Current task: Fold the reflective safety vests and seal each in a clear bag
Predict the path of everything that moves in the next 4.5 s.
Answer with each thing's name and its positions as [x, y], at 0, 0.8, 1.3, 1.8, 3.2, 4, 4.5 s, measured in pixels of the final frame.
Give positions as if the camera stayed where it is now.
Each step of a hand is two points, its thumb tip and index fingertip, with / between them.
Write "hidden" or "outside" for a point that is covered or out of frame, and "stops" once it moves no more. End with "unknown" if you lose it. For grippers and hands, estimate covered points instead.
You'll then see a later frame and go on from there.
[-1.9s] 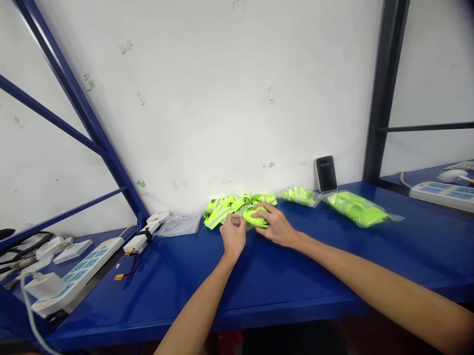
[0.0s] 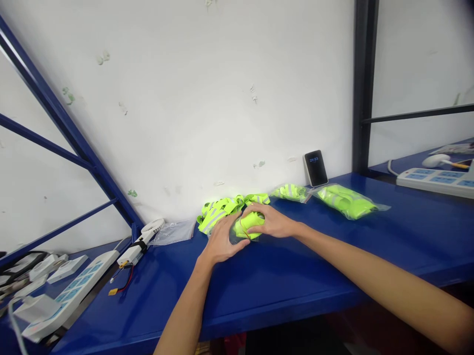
neon yellow reflective vest: [250, 225] [248, 224] [251, 233] [249, 232] [242, 235] [236, 235] [236, 234]
clear zip bag: [233, 231] [229, 233] [236, 234] [240, 234] [246, 236] [238, 235] [238, 234]
left hand: [248, 239]/[243, 213] [256, 239]/[243, 214] [258, 250]/[247, 221] [271, 251]/[260, 222] [250, 230]/[249, 212] [243, 211]/[240, 219] [240, 209]/[240, 218]
right hand: [248, 231]/[244, 219] [247, 224]/[243, 203] [263, 237]/[247, 226] unknown

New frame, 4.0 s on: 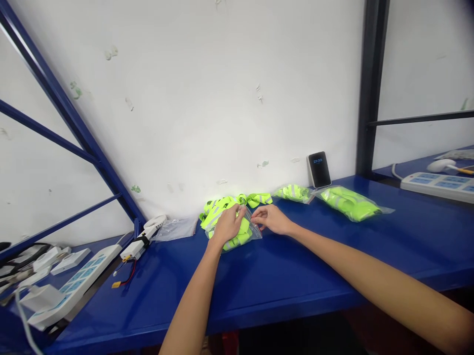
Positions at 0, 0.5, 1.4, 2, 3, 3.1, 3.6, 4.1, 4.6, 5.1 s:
left hand: [246, 209]/[243, 217] [244, 208]/[243, 216] [252, 217]/[252, 223] [251, 212]/[252, 214] [249, 211]/[252, 214] [249, 211]/[252, 214] [249, 212]/[252, 214] [248, 210]/[250, 211] [250, 214]/[251, 214] [251, 215]/[253, 217]
right hand: [250, 221]/[251, 222] [260, 224]/[256, 223] [254, 213]/[255, 208] [254, 216]/[256, 223] [252, 216]/[249, 219] [252, 216]/[250, 219] [252, 215]/[250, 220] [253, 219]/[254, 224] [252, 219]/[251, 222] [251, 217]/[250, 221]

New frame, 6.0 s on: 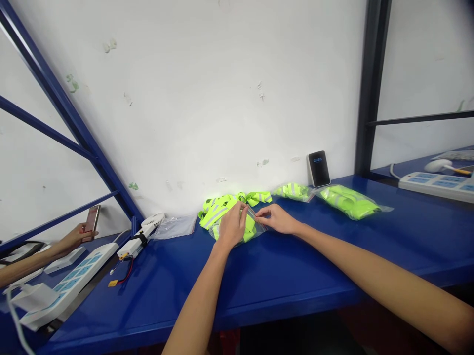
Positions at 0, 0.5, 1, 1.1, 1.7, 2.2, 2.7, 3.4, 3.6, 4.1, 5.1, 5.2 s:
left hand: [247, 209]/[248, 210] [247, 209]/[248, 209] [249, 212]/[250, 211] [248, 212]/[251, 211] [249, 212]/[250, 210] [247, 211]/[248, 209] [247, 211]/[248, 209] [247, 211]/[248, 209] [247, 211]/[248, 209] [247, 211]/[248, 209] [249, 214]/[250, 217] [249, 216]/[249, 220]
right hand: [255, 219]/[256, 225] [254, 219]/[257, 225] [255, 220]/[258, 225] [254, 219]/[259, 225] [260, 228]/[260, 228] [257, 224]/[260, 228] [256, 221]/[259, 225] [263, 229]/[264, 232] [264, 233]/[264, 231] [259, 228]/[263, 232] [252, 221]/[258, 228] [252, 226]/[255, 225]

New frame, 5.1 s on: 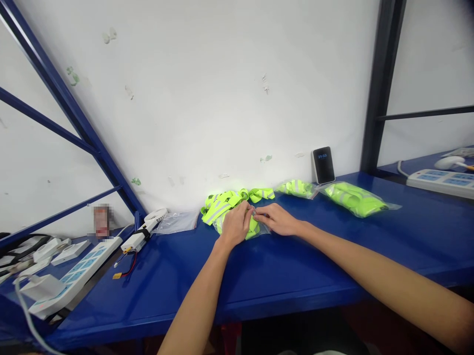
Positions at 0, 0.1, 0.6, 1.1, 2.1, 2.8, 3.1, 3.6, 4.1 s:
neon yellow reflective vest: [249, 227] [250, 226] [264, 185] [297, 173] stops
clear zip bag: [250, 227] [252, 226] [266, 185] [299, 173] stops
neon yellow reflective vest: [229, 201] [229, 201] [229, 201] [236, 202] [237, 214] [251, 214] [250, 212] [247, 210] [248, 215]
left hand: [252, 210]/[253, 212] [252, 212]/[253, 216] [241, 208]/[241, 197] [232, 216]/[230, 203] [216, 205]/[217, 206] [262, 222]/[259, 219] [264, 230]/[257, 221] [243, 212]/[246, 208] [228, 199]/[243, 205]
right hand: [255, 217]/[261, 224] [255, 222]/[258, 221] [274, 183]/[273, 182] [278, 192]/[276, 193] [259, 237]/[249, 214] [273, 193]/[268, 193] [268, 200]/[267, 198] [262, 212]/[253, 193] [257, 229]/[249, 214]

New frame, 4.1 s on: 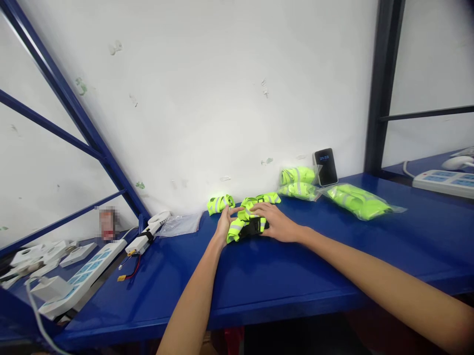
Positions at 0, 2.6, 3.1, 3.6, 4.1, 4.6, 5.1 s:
neon yellow reflective vest: [248, 219] [258, 247] [268, 243] [257, 239] [266, 254] [264, 259] [263, 250]
left hand: [230, 203]/[245, 208] [252, 217]/[252, 213] [251, 225]/[257, 219] [247, 223]/[251, 210] [262, 231]/[263, 231] [261, 234]/[264, 235] [256, 221]/[255, 216]
right hand: [258, 232]/[250, 217] [248, 181]/[249, 186] [257, 217]/[255, 212] [269, 208]/[270, 205] [263, 204]/[260, 189] [254, 210]/[244, 204] [252, 223]/[245, 212]

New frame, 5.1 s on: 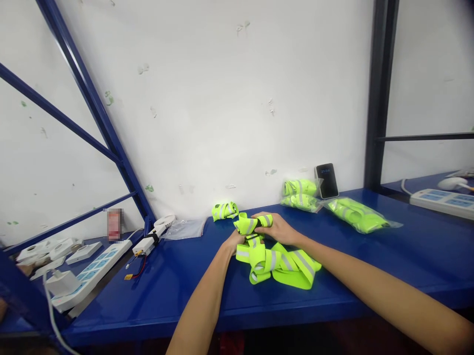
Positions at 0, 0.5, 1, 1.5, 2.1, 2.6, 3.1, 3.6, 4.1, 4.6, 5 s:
neon yellow reflective vest: [268, 254] [271, 251] [269, 242] [265, 230] [264, 228] [255, 217] [249, 220] [253, 212] [255, 217] [258, 222] [258, 223]
left hand: [260, 228]/[259, 224] [251, 216]/[259, 220] [255, 219]/[251, 206] [246, 211]/[257, 210] [253, 227]/[247, 212] [239, 209]/[247, 204] [244, 212]/[250, 212] [253, 216]/[246, 204] [246, 211]/[246, 207] [255, 217]/[240, 202] [254, 215]/[250, 214]
right hand: [257, 229]/[251, 219] [262, 234]/[250, 219] [263, 234]/[255, 227] [268, 221]/[259, 212] [266, 219]/[261, 205] [267, 225]/[258, 225] [262, 239]/[259, 239] [260, 224]/[257, 202] [259, 219]/[257, 215] [259, 221]/[264, 218] [259, 222]/[259, 218]

